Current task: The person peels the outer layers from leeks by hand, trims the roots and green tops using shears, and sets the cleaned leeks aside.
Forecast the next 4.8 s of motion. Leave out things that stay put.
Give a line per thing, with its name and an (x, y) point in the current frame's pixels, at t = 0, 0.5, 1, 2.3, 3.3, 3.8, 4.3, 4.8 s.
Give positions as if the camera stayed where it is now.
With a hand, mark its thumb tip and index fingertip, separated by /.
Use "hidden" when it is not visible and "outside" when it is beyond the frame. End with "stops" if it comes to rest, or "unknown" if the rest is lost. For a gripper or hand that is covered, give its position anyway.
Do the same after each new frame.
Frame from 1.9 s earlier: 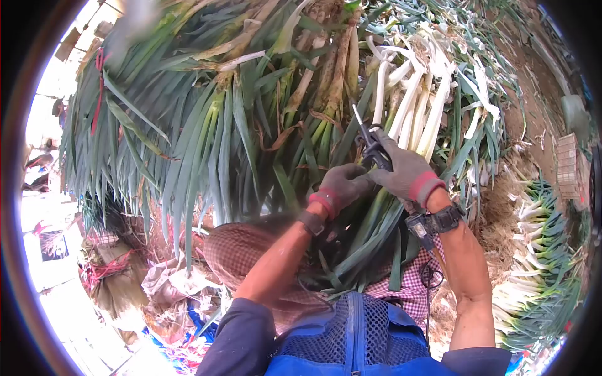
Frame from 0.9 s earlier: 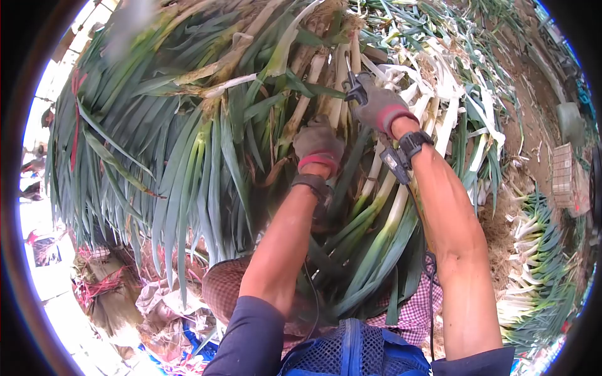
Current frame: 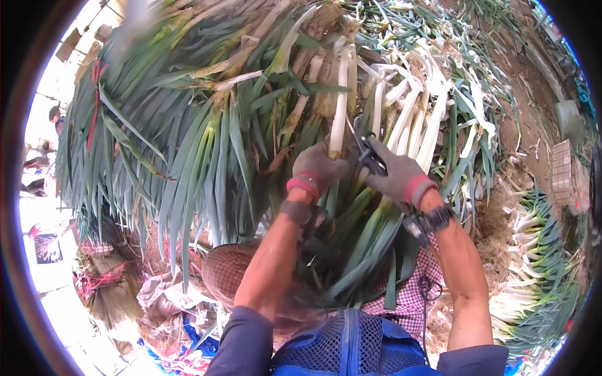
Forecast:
black cutting tool with metal tip: (369, 155) (379, 128) (419, 155) (433, 190) (396, 172) (371, 148) (375, 139) (370, 117)
leek with brown strip: (335, 153) (356, 191) (384, 207) (383, 231) stops
left hand: (342, 164)/(332, 160) (362, 202)/(354, 187) (389, 222)/(379, 207) (371, 60)/(368, 43) (382, 215)/(376, 194) (357, 145)/(347, 135) (362, 162)/(367, 157) (348, 127)/(345, 120)
right hand: (374, 176)/(377, 137) (382, 160)/(389, 119) (417, 185)/(424, 142) (430, 224)/(436, 181) (402, 199)/(407, 157) (376, 172)/(382, 136) (378, 160)/(380, 125) (375, 137)/(377, 106)

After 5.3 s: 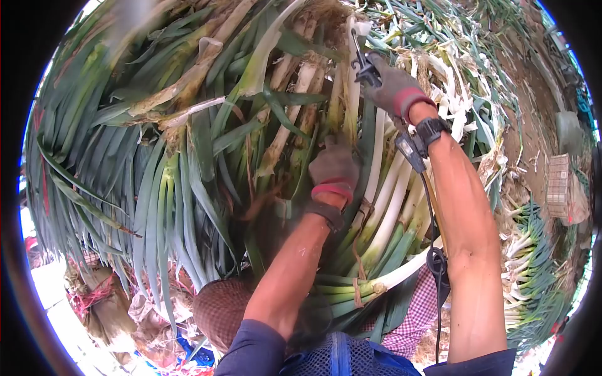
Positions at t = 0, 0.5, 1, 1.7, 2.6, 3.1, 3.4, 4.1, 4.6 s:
black cutting tool with metal tip: (365, 69) (376, 93) (400, 116) (414, 190) (411, 245) (423, 236) (396, 238) (398, 220) (367, 217)
leek: (349, 132) (355, 136) (381, 169) (392, 182) (386, 241) (386, 241) (386, 241) hidden hidden
leek: (333, 118) (333, 118) (333, 118) (333, 118) (333, 118) (355, 158) (359, 170) (387, 192) (357, 200)
left hand: (359, 158)/(340, 142) (350, 151)/(342, 145) (366, 194)/(356, 188) (375, 208)/(362, 194) (354, 116)/(359, 125) (355, 168)/(347, 155) (360, 179)/(348, 169) (378, 205)/(376, 192) (334, 178)/(322, 160)
right hand: (368, 90)/(374, 56) (377, 117)/(385, 80) (401, 149)/(411, 106) (415, 218)/(426, 170) (414, 274)/(423, 225) (425, 271)/(438, 221) (407, 276)/(412, 223) (405, 257)/(410, 201) (378, 245)/(381, 193)

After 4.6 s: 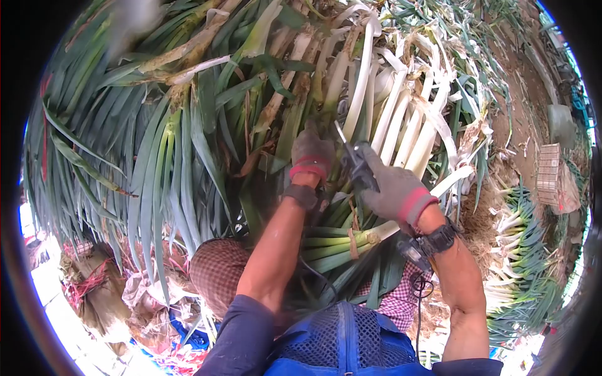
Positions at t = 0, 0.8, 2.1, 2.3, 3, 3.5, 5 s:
black cutting tool with metal tip: (358, 166) (361, 62) (376, 149) (348, 151) (361, 175) (358, 163) (335, 111)
leek: (327, 113) (326, 111) (364, 166) (334, 153) stops
thick leek: hidden hidden hidden (300, 103) (300, 103) (300, 103) (292, 117)
left hand: (326, 136)/(315, 121) (325, 123)/(321, 110) (350, 188)/(339, 176) (303, 146)/(294, 132) (302, 116)/(295, 104) (311, 149)/(299, 143) (299, 134)/(276, 123)
right hand: (370, 192)/(371, 145) (365, 77)/(369, 51) (374, 181)/(388, 130) (347, 186)/(360, 131) (359, 217)/(368, 162) (358, 198)/(367, 147) (335, 134)/(344, 93)

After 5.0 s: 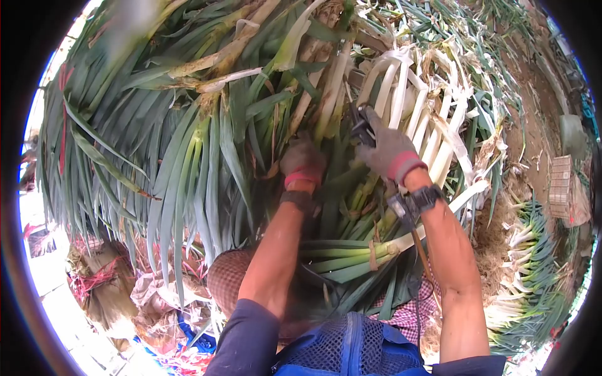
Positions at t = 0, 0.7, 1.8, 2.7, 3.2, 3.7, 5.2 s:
black cutting tool with metal tip: (361, 127) (364, 75) (365, 84) (385, 213) (369, 242) (397, 190) (361, 180)
thick leek: (319, 132) (329, 149) (330, 161) (339, 173) (330, 174) (357, 179) (360, 163)
left hand: (324, 148)/(302, 136) (327, 168)/(311, 151) (324, 182)/(313, 154) (334, 192)/(322, 162) (332, 184)/(313, 149) (349, 194)/(350, 173) (294, 133)/(288, 128)
right hand: (361, 149)/(369, 110) (363, 91)/(372, 70) (363, 103)/(374, 79) (387, 246)/(397, 192) (378, 267)/(382, 215) (395, 224)/(407, 172) (363, 214)/(367, 166)

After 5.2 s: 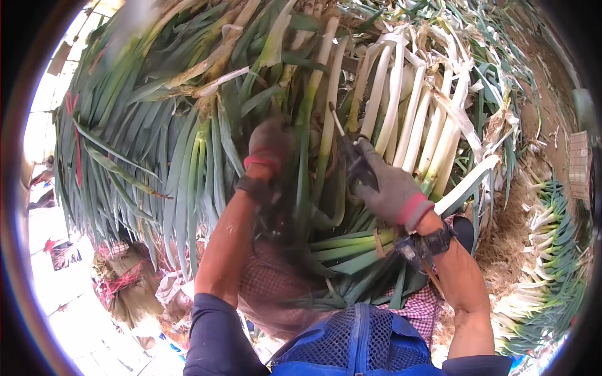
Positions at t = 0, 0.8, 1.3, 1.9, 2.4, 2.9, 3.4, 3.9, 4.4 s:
black cutting tool with metal tip: (357, 164) (343, 73) (344, 177) (341, 165) (344, 96) (344, 70) (346, 92) (354, 98) (346, 184)
long leek: (305, 111) (309, 103) (314, 110) (310, 118) (309, 120) (311, 120) (311, 119) (316, 118) (302, 102)
left hand: (291, 124)/(286, 120) (308, 128)/(300, 112) (312, 133)/(297, 131) (314, 136)/(297, 131) (317, 133)/(299, 130) (318, 133)/(300, 129) (317, 135)/(299, 131) (317, 136)/(305, 136) (309, 116)/(295, 114)
right hand: (361, 197)/(362, 149) (344, 89)/(352, 59) (351, 203)/(351, 153) (343, 197)/(348, 150) (347, 121)/(356, 83) (344, 89)/(355, 60) (350, 112)/(357, 82) (355, 123)/(367, 82) (360, 205)/(356, 156)

